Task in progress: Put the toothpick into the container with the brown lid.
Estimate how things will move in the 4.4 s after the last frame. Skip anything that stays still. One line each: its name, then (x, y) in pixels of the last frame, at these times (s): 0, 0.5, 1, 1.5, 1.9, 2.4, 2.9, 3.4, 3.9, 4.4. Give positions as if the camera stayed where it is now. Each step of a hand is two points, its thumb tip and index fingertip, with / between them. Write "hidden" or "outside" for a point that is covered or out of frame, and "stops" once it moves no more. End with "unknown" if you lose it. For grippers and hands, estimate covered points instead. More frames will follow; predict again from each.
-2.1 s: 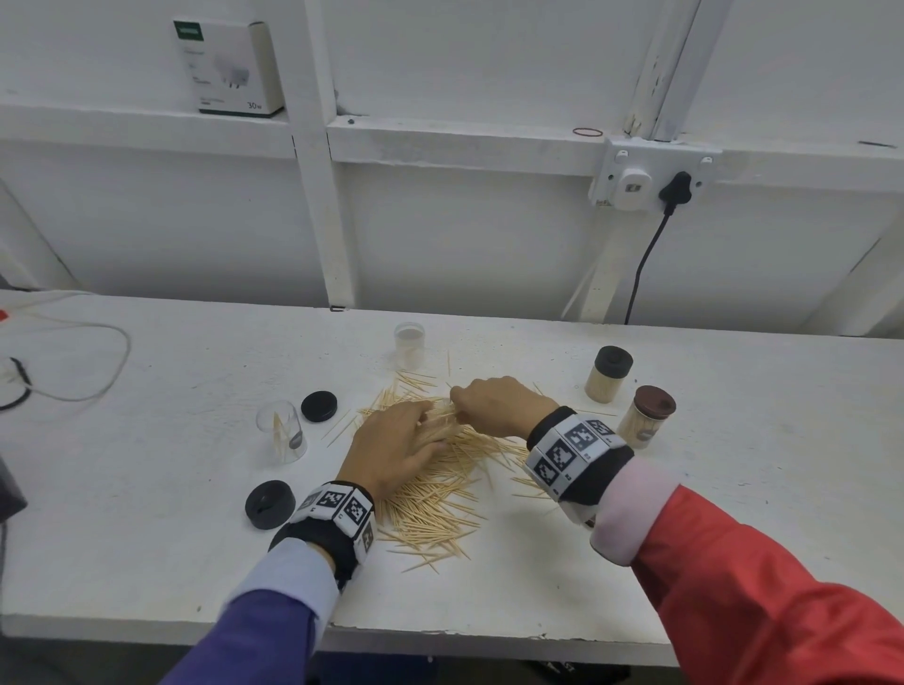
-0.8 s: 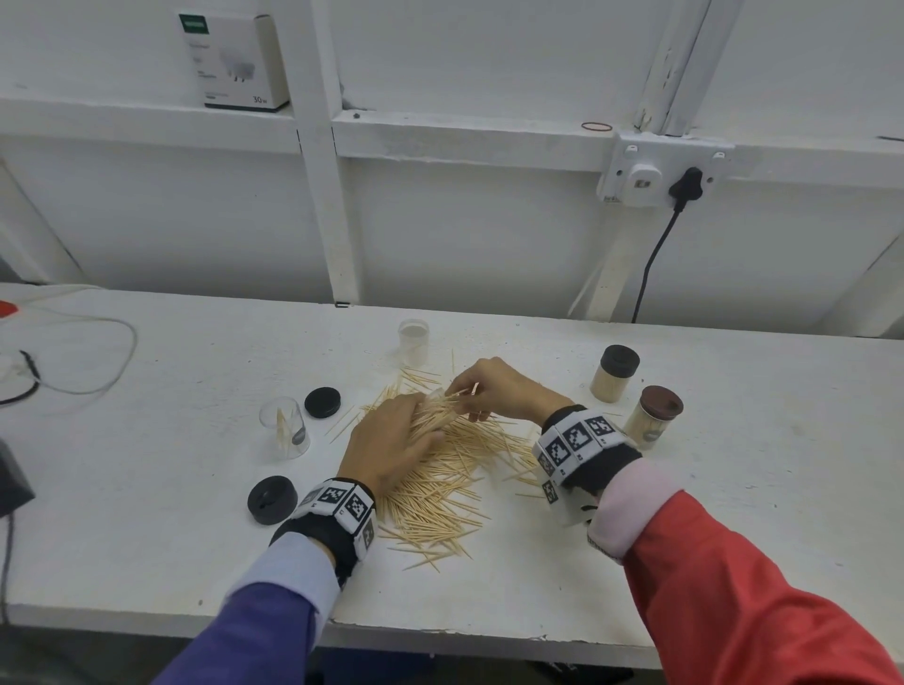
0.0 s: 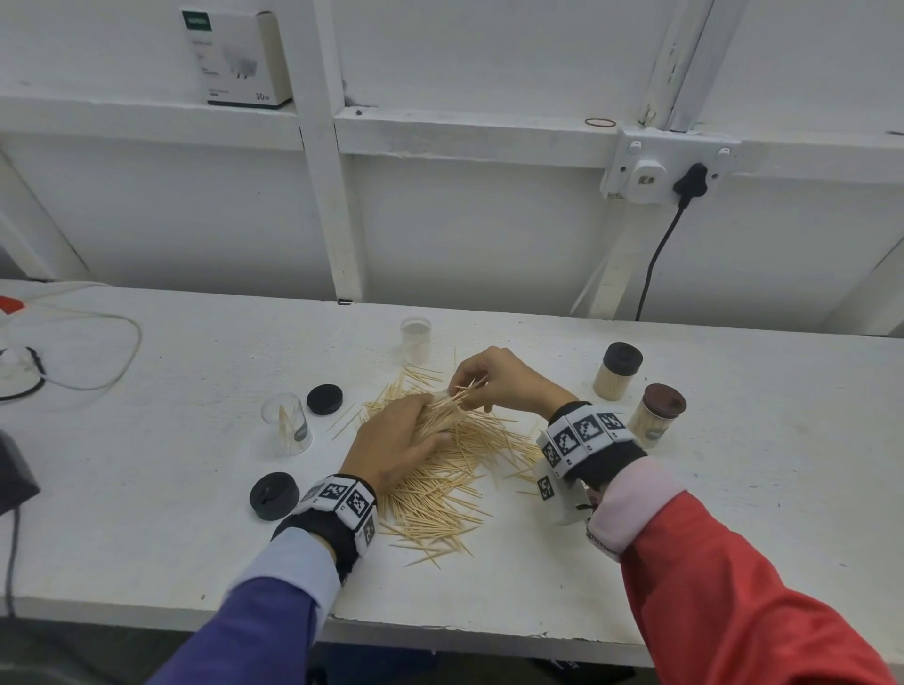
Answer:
left hand: (450, 431)/(431, 395) (445, 423)/(427, 388) (452, 431)/(434, 394) (452, 430)/(436, 396) (449, 420)/(430, 389) (447, 411)/(423, 384) (445, 420)/(433, 384) (431, 425)/(415, 366) (434, 433)/(431, 384) (448, 429)/(437, 391)
right hand: (466, 406)/(454, 397) (467, 399)/(459, 388) (458, 401)/(459, 397) (459, 387)/(452, 381) (449, 355)/(430, 351) (424, 390)/(415, 363) (439, 381)/(427, 375) (448, 422)/(450, 386) (447, 431)/(446, 392) (452, 408)/(444, 393)

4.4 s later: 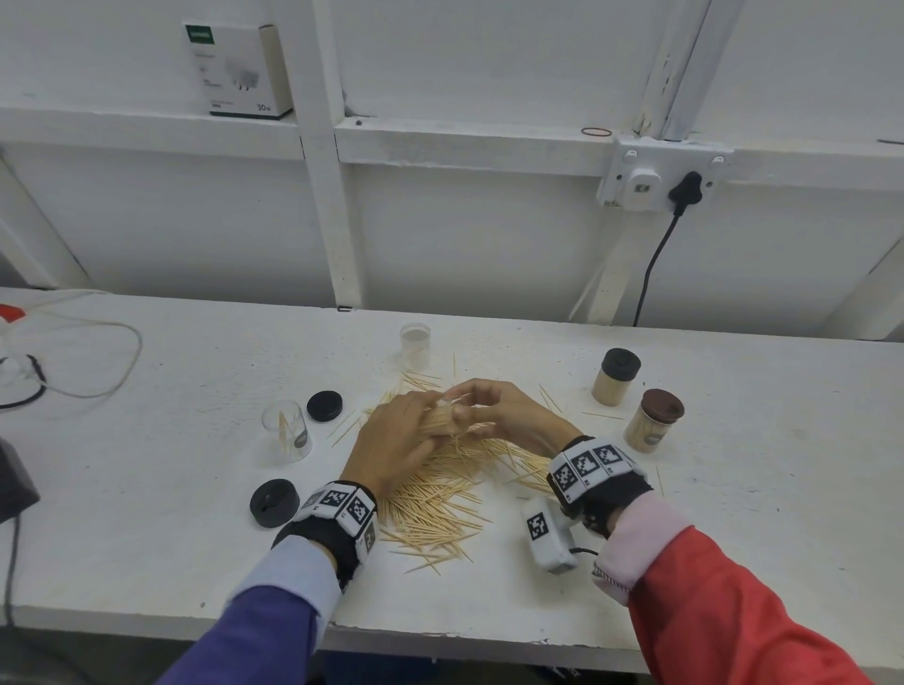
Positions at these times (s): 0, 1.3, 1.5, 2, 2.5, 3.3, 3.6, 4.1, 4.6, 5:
clear plastic toothpick container: (436, 419) (416, 412) (416, 412) (415, 412) (414, 414) (432, 426) (436, 424) (438, 427) (432, 424) (428, 418)
bunch of toothpicks: hidden hidden hidden (459, 431) (464, 407) (455, 412) (450, 412) (449, 417) (448, 411) (450, 401)
left hand: (447, 435)/(437, 397) (411, 432)/(405, 398) (412, 430)/(405, 396) (413, 429)/(405, 396) (410, 432)/(405, 398) (433, 441)/(433, 403) (443, 439)/(429, 400) (447, 444)/(434, 403) (441, 439)/(427, 401) (441, 429)/(421, 395)
right hand: (452, 414)/(444, 399) (436, 438)/(447, 424) (452, 435)/(451, 425) (472, 436)/(481, 430) (484, 420)/(494, 421) (486, 416)/(485, 417) (477, 414)/(476, 413) (465, 419)/(465, 405) (470, 414)/(460, 408) (463, 411)/(460, 390)

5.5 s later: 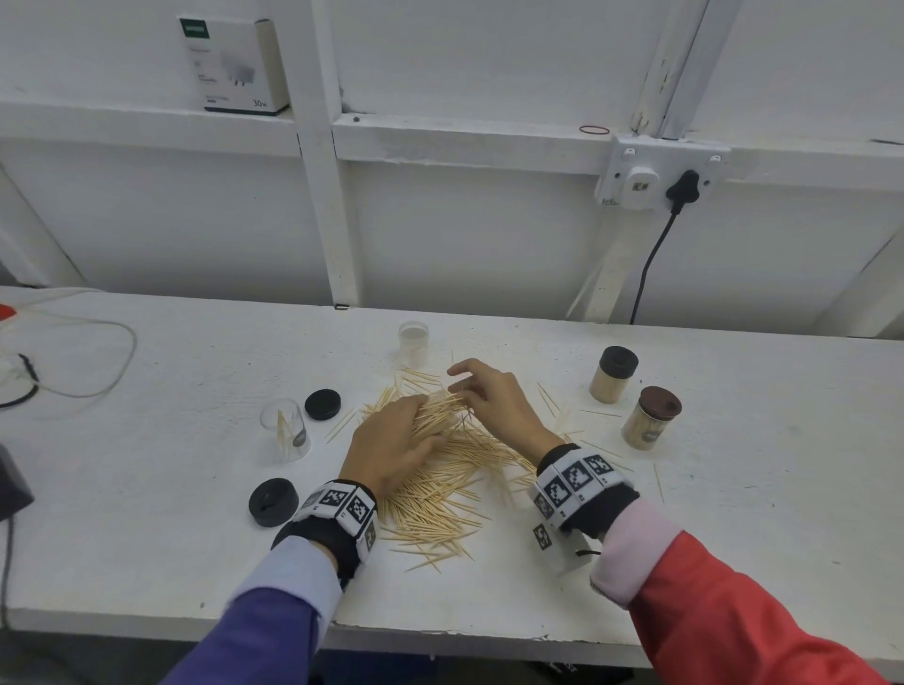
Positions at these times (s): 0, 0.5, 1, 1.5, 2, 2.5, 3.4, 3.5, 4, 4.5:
clear plastic toothpick container: (432, 418) (431, 412) (429, 409) (436, 414) (429, 408) (439, 416) (440, 402) (446, 400) (444, 414) (456, 419)
left hand: (447, 433)/(426, 396) (444, 426)/(425, 395) (440, 421)/(417, 389) (447, 430)/(428, 395) (444, 421)/(424, 397) (458, 434)/(444, 406) (444, 427)/(424, 374) (444, 429)/(426, 376) (447, 430)/(436, 393) (453, 432)/(447, 397)
right hand: (464, 390)/(448, 374) (464, 388)/(444, 348) (460, 400)/(446, 383) (472, 395)/(462, 390) (465, 386)/(456, 362) (453, 393)/(446, 381) (447, 418)/(446, 379) (449, 424)/(447, 383) (443, 429)/(451, 384) (456, 436)/(461, 380)

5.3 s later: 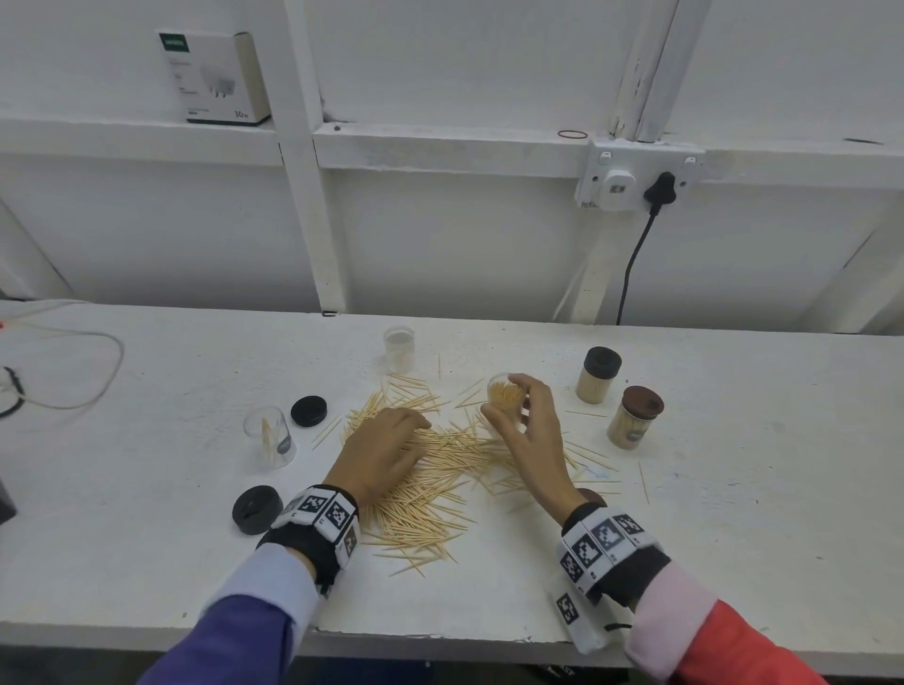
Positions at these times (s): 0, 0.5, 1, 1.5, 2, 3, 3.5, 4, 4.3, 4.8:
clear plastic toothpick container: (506, 397) (524, 407) (494, 401) (482, 404) (485, 402) (488, 400) (465, 420) (465, 419) (467, 418) (474, 414)
bunch of toothpicks: hidden hidden hidden hidden hidden (438, 395) (436, 358) (449, 355) (445, 356) (466, 369)
left hand: (425, 445)/(427, 422) (443, 454)/(458, 425) (440, 454)/(454, 425) (443, 459)/(442, 441) (442, 427)/(437, 430) (426, 403)/(436, 416) (440, 363)/(450, 372) (454, 359)/(466, 365) (451, 360)/(464, 366) (474, 376)/(483, 380)
right hand: (486, 405)/(508, 378) (505, 415)/(526, 386) (478, 411)/(498, 377) (464, 415)/(487, 382) (468, 411)/(491, 379) (472, 404)/(497, 376) (451, 429)/(470, 397) (447, 429)/(465, 395) (449, 425)/(469, 393) (455, 419)/(472, 381)

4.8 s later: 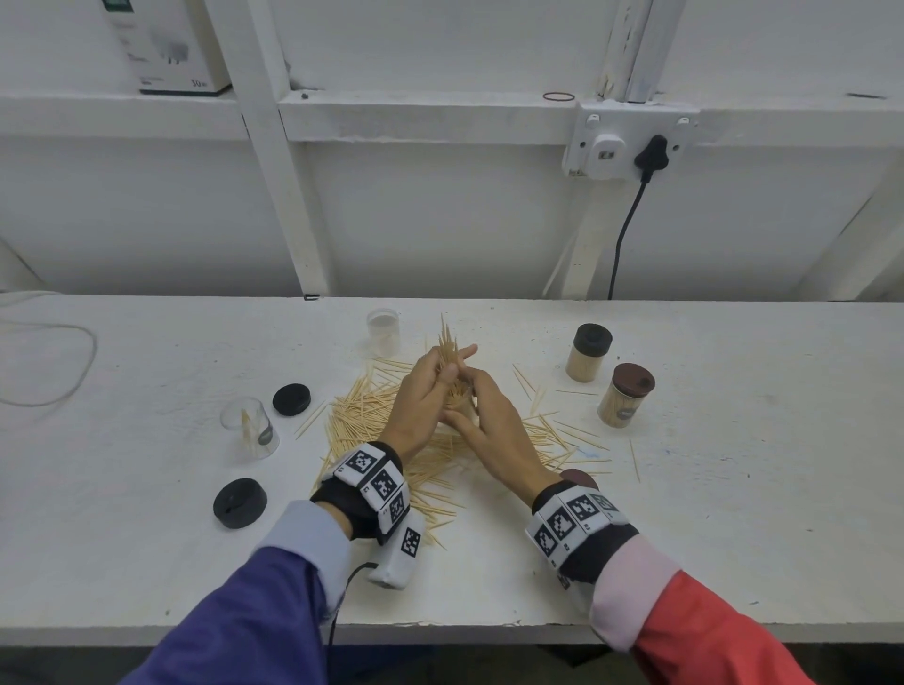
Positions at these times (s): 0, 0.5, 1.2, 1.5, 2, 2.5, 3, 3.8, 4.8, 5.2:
bunch of toothpicks: (449, 352) (452, 356) (460, 367) hidden hidden hidden hidden hidden hidden hidden
left hand: (457, 359)/(468, 363) (457, 365)/(468, 383) (465, 368)/(467, 379) (468, 363)/(468, 382) (451, 368)/(460, 378) (457, 365)/(460, 374) (454, 366)/(462, 372) (452, 378)/(458, 375) (452, 370)/(454, 345) (449, 365)/(448, 353)

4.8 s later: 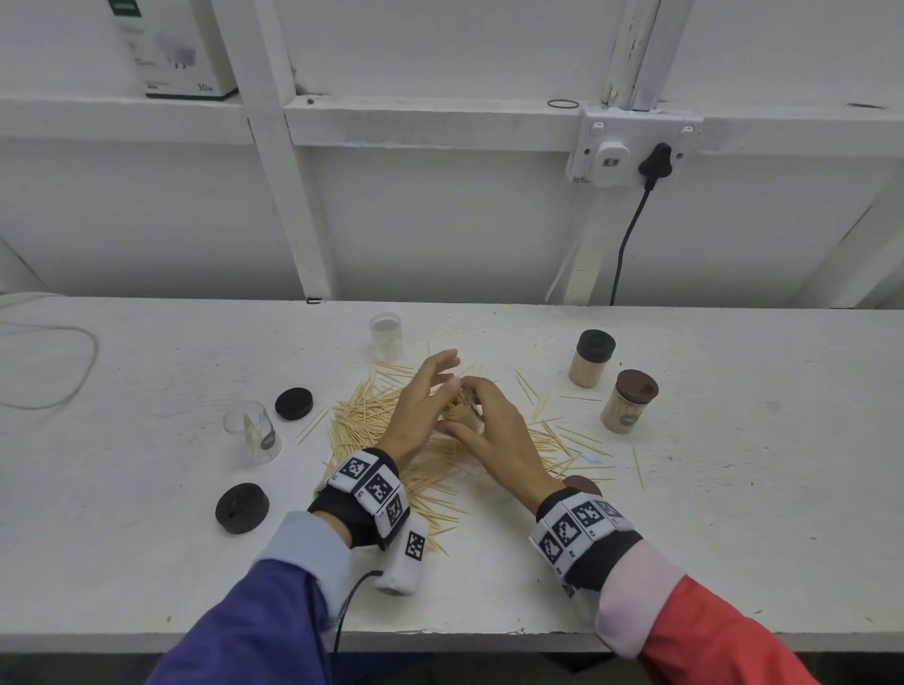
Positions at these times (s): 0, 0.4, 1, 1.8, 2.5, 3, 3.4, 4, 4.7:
clear plastic toothpick container: (462, 408) (465, 397) (461, 403) (461, 403) (462, 402) (475, 396) (473, 399) (478, 397) (482, 395)
left hand: (457, 375)/(458, 351) (453, 371)/(452, 359) (466, 390)/(463, 374) (466, 388)/(464, 373) (464, 391)/(466, 375) (416, 411)/(430, 385) (430, 450)/(443, 426) (458, 448)/(457, 410) (447, 440)/(449, 438)
right hand: (437, 419)/(456, 381) (446, 411)/(464, 375) (461, 420)/(453, 379) (447, 419)/(450, 378) (449, 418)/(453, 375) (463, 411)/(476, 370) (459, 415)/(473, 375) (463, 409)/(480, 370) (467, 406)/(485, 369)

